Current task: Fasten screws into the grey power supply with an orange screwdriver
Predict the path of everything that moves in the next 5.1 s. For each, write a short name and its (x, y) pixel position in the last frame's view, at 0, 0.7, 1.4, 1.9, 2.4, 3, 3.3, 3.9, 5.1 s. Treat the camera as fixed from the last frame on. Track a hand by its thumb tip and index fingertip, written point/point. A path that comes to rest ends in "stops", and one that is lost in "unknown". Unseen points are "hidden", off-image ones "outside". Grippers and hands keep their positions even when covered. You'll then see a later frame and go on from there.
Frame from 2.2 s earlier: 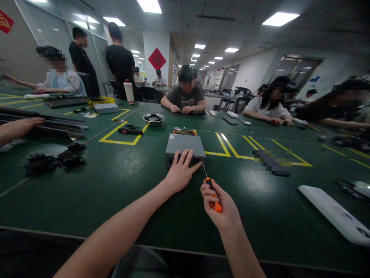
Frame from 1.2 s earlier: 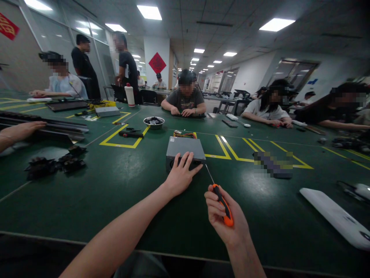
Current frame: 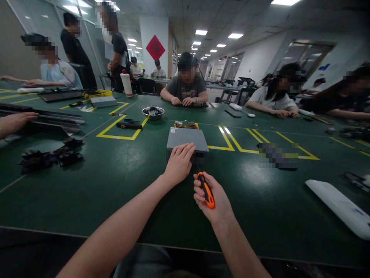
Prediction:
right hand: (202, 174)/(197, 175) (202, 174)/(196, 177) (200, 175)/(199, 175) (198, 178)/(198, 177) (198, 176)/(191, 175) (200, 176)/(196, 177) (200, 178)/(194, 177) (202, 181)/(197, 179) (200, 174)/(198, 175)

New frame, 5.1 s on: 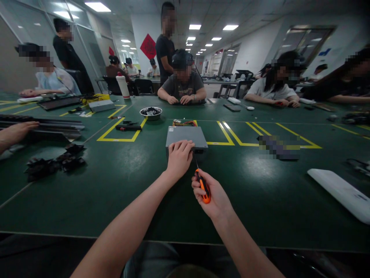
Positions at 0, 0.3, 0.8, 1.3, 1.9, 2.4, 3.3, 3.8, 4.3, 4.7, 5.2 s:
orange and black screwdriver: (203, 183) (203, 183) (211, 186) (215, 185) (213, 185) (214, 185) (213, 185) (214, 185) stops
left hand: (191, 152)/(195, 146) (191, 152)/(195, 147) (191, 152)/(195, 146) (191, 152)/(195, 146) (189, 153)/(195, 146) (188, 153)/(195, 146) (188, 154)/(196, 146) (188, 154)/(196, 146) (191, 157)/(200, 146) (192, 161)/(202, 149) (193, 164)/(205, 154)
right hand: (199, 171)/(197, 172) (201, 172)/(196, 172) (209, 174)/(204, 174) (213, 173)/(208, 174) (211, 176)/(208, 175) (209, 176)/(210, 176) (212, 177)/(205, 174) (213, 177)/(208, 174) (212, 176)/(207, 175) (213, 175)/(210, 174) (213, 174)/(210, 173)

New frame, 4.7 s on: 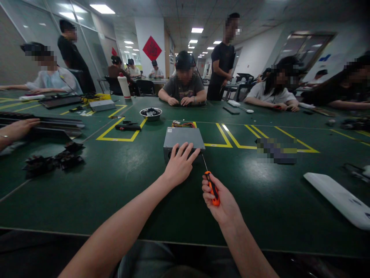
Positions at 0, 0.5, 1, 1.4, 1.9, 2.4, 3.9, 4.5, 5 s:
orange and black screwdriver: (211, 185) (212, 185) (211, 185) (214, 185) (212, 185) (214, 189) (206, 180) (199, 185) (200, 187)
left hand: (189, 162)/(199, 151) (190, 165)/(202, 155) (195, 157)/(197, 148) (200, 154)/(196, 149) (200, 153)/(196, 149) (200, 153)/(196, 149) (186, 154)/(188, 144) stops
right hand: (209, 176)/(206, 176) (209, 175)/(206, 174) (209, 174)/(206, 173) (211, 175)/(208, 172) (212, 175)/(209, 173) (212, 180)/(210, 178) (199, 179)/(206, 171) (196, 174)/(194, 176) (199, 177)/(193, 177)

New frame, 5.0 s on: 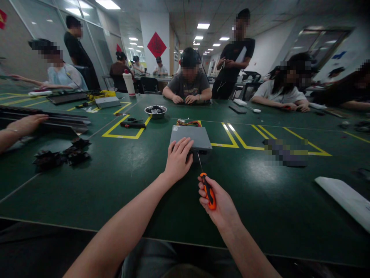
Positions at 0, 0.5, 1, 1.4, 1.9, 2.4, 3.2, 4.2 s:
orange and black screwdriver: (207, 188) (207, 186) (207, 186) (210, 191) (218, 195) (222, 189) (271, 223) (266, 236)
small silver screw: hidden hidden hidden (199, 154) (205, 151) (220, 153) (249, 173) (222, 188)
left hand: (191, 155)/(195, 143) (189, 154)/(193, 148) (188, 154)/(193, 148) (187, 152)/(190, 152) (202, 156)/(207, 156) (195, 154)/(196, 155) (209, 193)/(208, 192) (218, 184)/(218, 185)
right hand: (206, 178)/(200, 178) (206, 176)/(201, 177) (204, 176)/(202, 176) (206, 180)/(205, 182) (213, 186)/(212, 188) (223, 183)/(222, 185) (270, 219)/(263, 213) (262, 240)/(257, 227)

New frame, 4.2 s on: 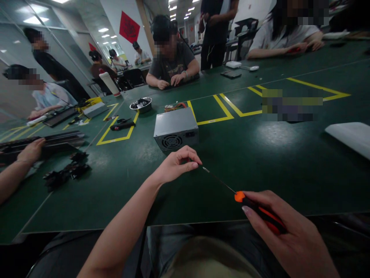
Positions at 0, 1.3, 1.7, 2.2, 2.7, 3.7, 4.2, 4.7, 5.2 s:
orange and black screwdriver: (251, 206) (231, 201) (227, 190) (226, 195) (220, 196) (197, 171) (195, 170) stops
small silver screw: (203, 168) (197, 170) (203, 151) (195, 154) (192, 151) (181, 139) (179, 139) stops
left hand: (198, 165)/(200, 165) (195, 168)/(202, 170) (189, 149)/(191, 147) (193, 157)/(196, 156) (190, 156)/(194, 154) (170, 140)/(172, 129) stops
right hand: (247, 211)/(242, 199) (227, 202)/(222, 200) (226, 189)/(221, 185) (223, 197)/(221, 188) (217, 193)/(211, 190) (192, 162)/(191, 162) stops

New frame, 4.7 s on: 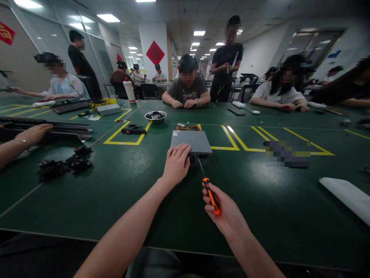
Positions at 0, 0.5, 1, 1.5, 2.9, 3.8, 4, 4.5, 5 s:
orange and black screwdriver: (210, 194) (209, 193) (211, 194) (217, 202) (210, 194) (204, 191) (207, 191) (205, 192) (204, 191)
left hand: (188, 158)/(193, 148) (188, 158)/(192, 148) (188, 157)/(192, 150) (198, 158)/(202, 163) (185, 154)/(191, 154) (192, 159)/(199, 150) stops
right hand: (208, 184)/(205, 183) (207, 182)/(205, 182) (209, 183)/(206, 184) (213, 194)/(211, 194) (208, 185)/(204, 184) (205, 183)/(200, 182) (204, 182)/(205, 184) (204, 179)/(201, 181) (204, 179)/(201, 179)

